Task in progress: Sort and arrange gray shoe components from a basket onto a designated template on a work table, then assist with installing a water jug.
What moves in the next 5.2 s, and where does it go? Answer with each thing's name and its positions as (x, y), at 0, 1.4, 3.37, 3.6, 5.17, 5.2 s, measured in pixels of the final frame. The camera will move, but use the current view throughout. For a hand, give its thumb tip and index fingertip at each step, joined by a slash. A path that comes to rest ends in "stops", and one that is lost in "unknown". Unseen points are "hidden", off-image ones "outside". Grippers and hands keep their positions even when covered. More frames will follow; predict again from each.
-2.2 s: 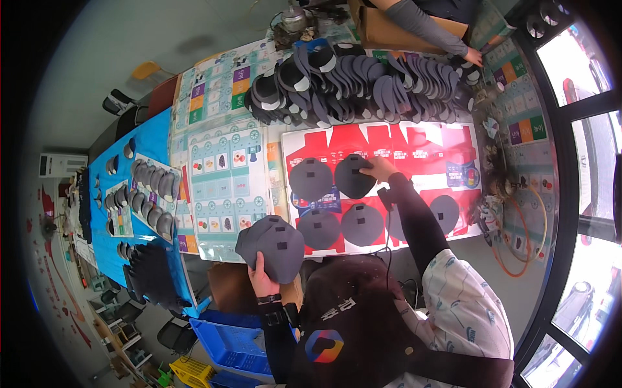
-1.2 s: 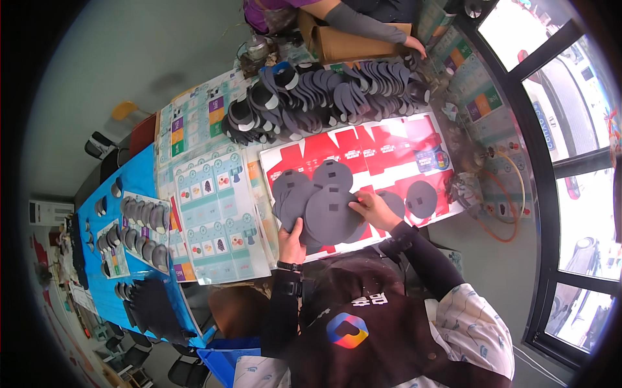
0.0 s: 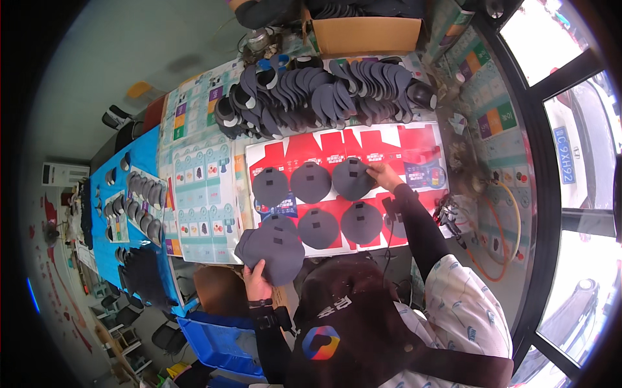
stack of gray shoe pieces: (270, 253) (288, 235) (237, 300) (248, 352) (254, 352) (254, 352)
round gray shoe piece: hidden (321, 201) (400, 169) (397, 167) hidden hidden
left hand: (262, 261)/(257, 249) (279, 245)/(277, 234) (237, 316)/(232, 310) (252, 358)/(248, 358) outside outside
right hand: (367, 170)/(363, 171) (341, 197)/(343, 195) (395, 151)/(389, 153) (390, 149)/(382, 147) (251, 296)/(253, 295) (251, 297)/(253, 295)

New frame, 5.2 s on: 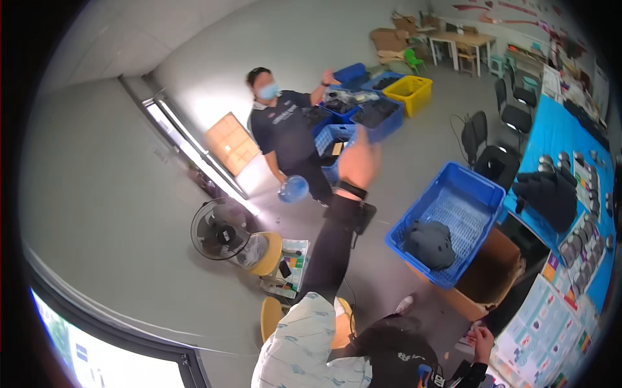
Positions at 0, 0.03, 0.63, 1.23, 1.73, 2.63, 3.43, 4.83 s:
left hand: (370, 151)/(353, 129) (378, 153)/(361, 130) (390, 241)/(387, 222) (382, 246)/(382, 238) (340, 226)/(343, 240) (344, 225)/(344, 239) (341, 231)/(336, 238) (313, 177)/(311, 182)
right hand: (476, 328)/(474, 329) (475, 328)/(474, 329) (478, 325)/(477, 324) (452, 316)/(461, 307) (449, 295)/(442, 284) (436, 281)/(433, 273) (465, 221)/(490, 183) (339, 159)/(333, 172)

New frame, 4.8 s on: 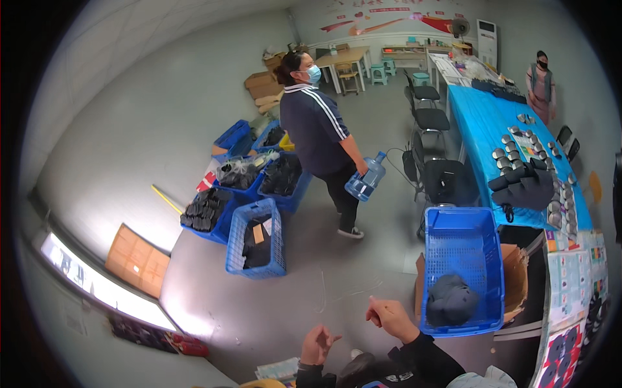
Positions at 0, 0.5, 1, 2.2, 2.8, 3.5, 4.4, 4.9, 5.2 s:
left hand: (319, 327)/(324, 335) (296, 247)/(300, 255) (300, 176)/(305, 178) (329, 99)/(332, 99) (334, 85)/(335, 86) (355, 75)/(355, 76) (359, 57)/(358, 59) (370, 53)/(369, 54) (372, 51)/(371, 53)
right hand: (372, 300)/(370, 321) (353, 210)/(350, 228) (358, 136)/(357, 146) (359, 78)/(359, 81) (360, 69)/(361, 70) (378, 39)/(378, 36) (381, 49)/(381, 49) (387, 42)/(385, 44) (388, 49)/(389, 50)

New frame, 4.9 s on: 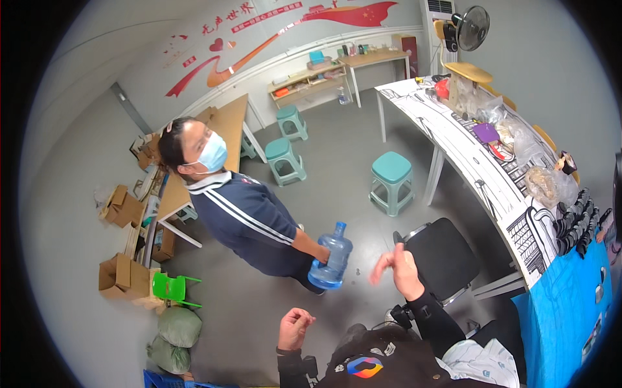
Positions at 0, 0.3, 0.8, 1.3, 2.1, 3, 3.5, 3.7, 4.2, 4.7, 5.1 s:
left hand: (305, 315)/(304, 319) (298, 267)/(299, 272) (261, 188)/(270, 197) (275, 151)/(282, 153) (296, 95)/(301, 97) (322, 57)/(325, 59) (342, 52)/(344, 53) (354, 49)/(355, 50) (387, 47)/(388, 48) (377, 46)/(370, 45) (379, 44)/(372, 47)
right hand: (387, 253)/(375, 268) (361, 223)/(361, 217) (338, 188)/(341, 188) (333, 146)/(336, 147) (338, 85)/(339, 86) (354, 58)/(354, 59) (361, 52)/(362, 53) (369, 49)/(370, 50) (394, 44)/(394, 44) (389, 41)/(387, 46) (387, 44)/(385, 50)

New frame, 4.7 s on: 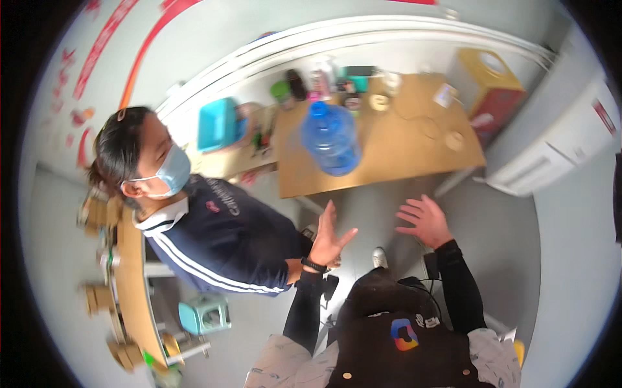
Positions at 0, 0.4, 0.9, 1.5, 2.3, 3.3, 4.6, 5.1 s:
blue water jug: (330, 139) (330, 139) (326, 142) (337, 182) (464, 144) (569, 136) (508, 35) (509, 40)
left hand: (355, 232)/(332, 203) (377, 192)/(348, 179) (354, 150)/(347, 145) (348, 220)/(341, 212) (496, 202)/(492, 181) (570, 168)/(575, 161) (507, 66)/(508, 70) (500, 62)/(509, 59)
right hand: (427, 198)/(408, 202) (423, 161)/(405, 175) (409, 157)/(399, 164) (354, 143)/(341, 153) (476, 147)/(461, 155) (607, 214)/(599, 208) (527, 32)/(531, 41) (521, 34)/(517, 30)

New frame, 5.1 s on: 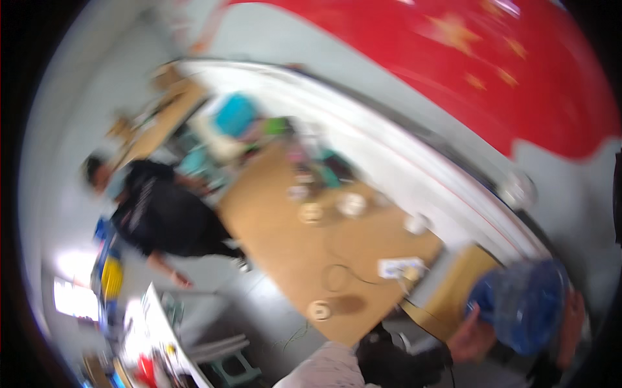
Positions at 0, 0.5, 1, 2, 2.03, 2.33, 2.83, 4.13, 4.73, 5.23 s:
left hand: (473, 309)/(491, 319) outside/(351, 383) outside (185, 353)/(192, 350) (187, 351)/(195, 348) (177, 334)/(183, 325) (186, 337)/(191, 328) (157, 280)/(163, 281) (140, 242)/(146, 243) (132, 201)/(137, 203)
right hand: (562, 300)/(566, 288) (464, 383)/(466, 377) outside (263, 343)/(274, 342) (255, 345)/(267, 343) (340, 253)/(377, 237) (423, 238)/(436, 228) outside (222, 333)/(220, 336) (196, 287)/(195, 290)

